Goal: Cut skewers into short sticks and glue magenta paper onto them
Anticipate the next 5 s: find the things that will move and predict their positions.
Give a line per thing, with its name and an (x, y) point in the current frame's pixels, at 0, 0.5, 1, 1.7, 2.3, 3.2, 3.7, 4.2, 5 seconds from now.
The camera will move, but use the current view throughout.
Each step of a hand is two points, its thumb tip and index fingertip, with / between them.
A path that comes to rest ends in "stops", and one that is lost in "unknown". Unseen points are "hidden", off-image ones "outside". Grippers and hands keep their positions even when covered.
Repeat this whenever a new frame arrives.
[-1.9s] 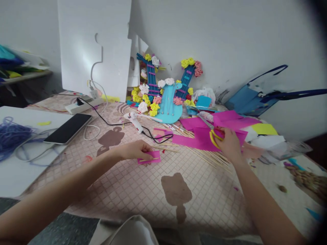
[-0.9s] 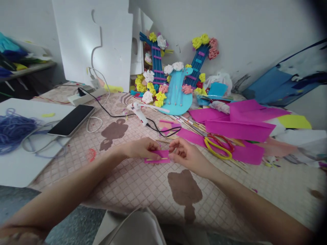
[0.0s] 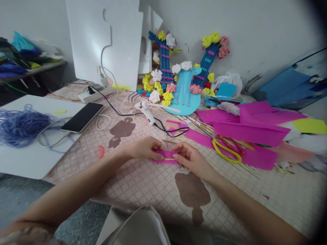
white hot glue gun: (145, 110) (144, 109) (167, 98) (181, 164) (183, 159) (173, 160) (174, 160) (174, 160) (168, 164)
small magenta paper piece: (167, 157) (139, 140) (143, 150) (144, 154) (145, 146) (144, 154) stops
short wooden stick: (169, 159) (142, 140) (147, 150) (148, 159) (147, 158) stops
left hand: (164, 161)/(163, 159) (139, 144)/(136, 144) (143, 152)/(142, 151) (142, 150)/(146, 143) (146, 160)/(148, 159) (141, 157)/(147, 154) (140, 159)/(150, 153) (143, 160)/(152, 152) (143, 157)/(151, 154)
right hand: (174, 156)/(175, 152) (149, 121)/(152, 116) (165, 113)/(167, 113) (184, 176)/(182, 173) (185, 173)/(185, 168) (178, 176)/(177, 172) (179, 176)/(177, 172) (178, 176)/(178, 172) (172, 178)/(172, 177)

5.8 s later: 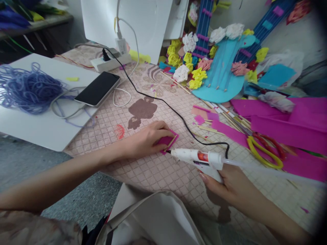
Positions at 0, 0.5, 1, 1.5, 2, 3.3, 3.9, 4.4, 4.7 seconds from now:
white hot glue gun: (202, 159) (205, 155) (208, 147) (209, 146) (203, 156) (216, 141) (216, 143) (212, 144) (213, 143)
right hand: (203, 173)/(211, 183) (203, 169)/(209, 176) (207, 161)/(215, 170) (207, 160)/(218, 173) (203, 171)/(209, 179) (211, 155)/(218, 166) (210, 156)/(218, 168) stops

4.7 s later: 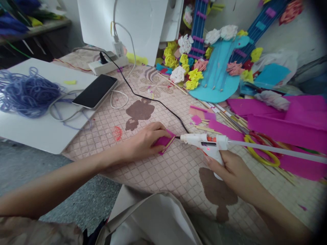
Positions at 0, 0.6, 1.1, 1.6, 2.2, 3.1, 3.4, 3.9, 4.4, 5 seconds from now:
white hot glue gun: (208, 143) (207, 143) (213, 139) (214, 139) (250, 114) (170, 82) stops
left hand: (165, 147)/(175, 140) (165, 146)/(175, 139) (165, 146)/(175, 139) (165, 146)/(175, 139) (164, 147)/(174, 141) (164, 147)/(172, 141) (163, 147)/(173, 141) (164, 147)/(173, 141) (164, 147)/(173, 138) (163, 145)/(170, 130)
right hand: (205, 157)/(216, 167) (205, 157)/(216, 168) (208, 153)/(216, 164) (209, 153)/(215, 164) (238, 129)/(246, 142) (168, 93)/(168, 86) (168, 94)/(170, 85) (182, 113)/(181, 109) (179, 133)/(175, 134) (171, 129)/(168, 130)

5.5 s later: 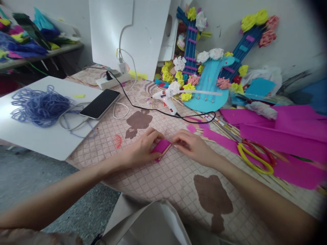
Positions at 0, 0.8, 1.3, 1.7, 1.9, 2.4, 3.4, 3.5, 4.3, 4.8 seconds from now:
small magenta paper piece: (161, 147) (163, 147) (162, 148) (162, 147) (163, 148) (163, 146) (162, 147) (162, 147) (163, 146) (164, 155)
left hand: (160, 153)/(166, 143) (162, 150)/(165, 141) (162, 149)/(165, 140) (163, 149)/(164, 140) (163, 148)/(164, 141) (168, 149)/(166, 140) (164, 147)/(164, 139) (163, 145)/(165, 139) (160, 154)/(157, 154) (157, 157)/(156, 159)
right hand: (177, 145)/(174, 146) (181, 152)/(178, 153) (179, 157)/(170, 157) (177, 156)/(167, 155) (177, 156)/(166, 154) (180, 154)/(171, 149) (177, 155)/(167, 152) (177, 155)/(167, 151) (174, 153)/(166, 151) (176, 161)/(171, 161)

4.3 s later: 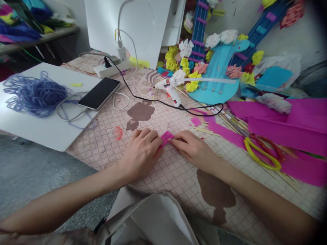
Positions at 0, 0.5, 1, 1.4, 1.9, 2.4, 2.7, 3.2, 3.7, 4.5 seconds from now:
small magenta paper piece: (166, 139) (167, 148) (166, 148) (167, 149) (165, 150) stops
left hand: (163, 147)/(160, 147) (159, 150)/(158, 152) (162, 152)/(164, 152) (163, 153)/(162, 153) (158, 154)/(157, 155) (156, 154)/(153, 155) (156, 153)/(153, 153) (155, 152)/(152, 153) (155, 151)/(153, 153) (157, 152)/(155, 153)
right hand: (178, 146)/(168, 144) (180, 154)/(174, 154) (174, 154)/(170, 155) (175, 155)/(171, 156) (174, 155)/(172, 156) (173, 154)/(172, 155) (173, 152)/(173, 155) (172, 149)/(172, 148) (172, 149)/(171, 151) (173, 149)/(172, 152)

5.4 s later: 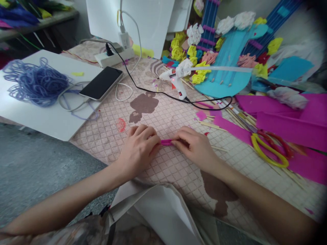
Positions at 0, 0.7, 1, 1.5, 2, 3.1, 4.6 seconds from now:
small magenta paper piece: (166, 142) (202, 135) (215, 135) (213, 134) (210, 137) (211, 136) (212, 134)
left hand: (162, 144)/(159, 146) (196, 132)/(192, 134) (213, 131)/(207, 133) (220, 135)/(213, 136) (218, 137)/(210, 141) (204, 137)/(208, 136) (204, 132)/(205, 136)
right hand: (174, 141)/(174, 144) (213, 137)/(212, 128) (225, 135)/(223, 131) (222, 134)/(222, 127) (220, 135)/(218, 131) (217, 136)/(216, 134) (222, 135)/(220, 140)

